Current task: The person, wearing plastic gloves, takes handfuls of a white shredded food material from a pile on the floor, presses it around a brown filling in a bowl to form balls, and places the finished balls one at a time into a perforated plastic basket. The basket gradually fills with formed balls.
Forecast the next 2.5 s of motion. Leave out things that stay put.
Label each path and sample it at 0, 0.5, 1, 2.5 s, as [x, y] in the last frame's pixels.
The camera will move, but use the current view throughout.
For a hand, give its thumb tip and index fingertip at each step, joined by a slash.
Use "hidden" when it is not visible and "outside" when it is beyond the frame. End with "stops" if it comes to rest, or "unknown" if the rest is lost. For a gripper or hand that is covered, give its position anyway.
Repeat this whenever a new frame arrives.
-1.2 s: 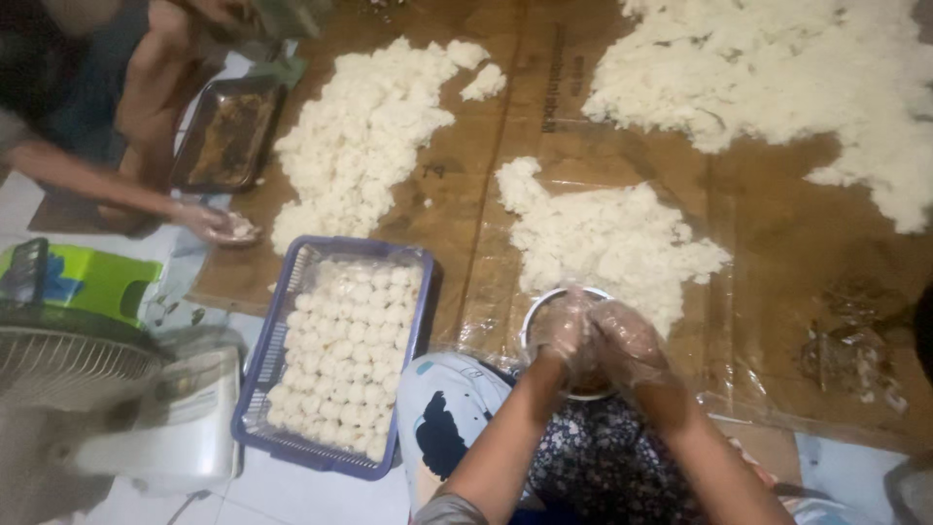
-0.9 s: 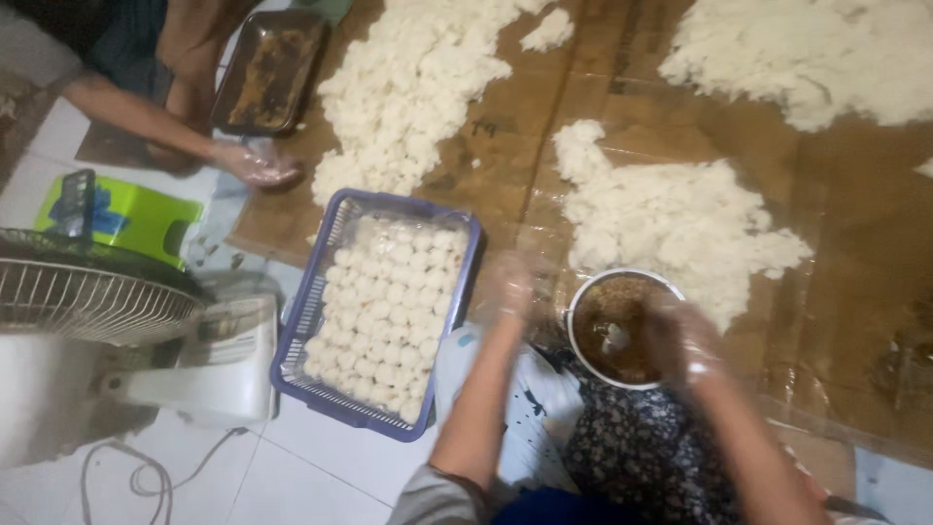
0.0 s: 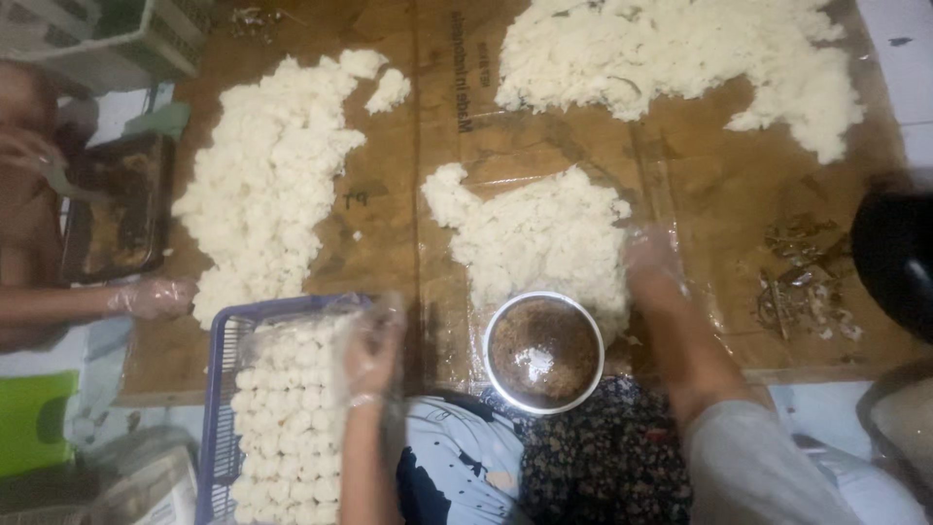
handful of white shredded food: hidden [621, 285] [642, 304] [620, 275]
left hand: [399, 321]/[387, 310] [486, 323]/[490, 316] [490, 329]/[500, 320] [480, 341]/[489, 334]
right hand: [624, 240]/[625, 220] [611, 279]/[616, 264] [629, 295]/[631, 303] [606, 271]/[601, 265]

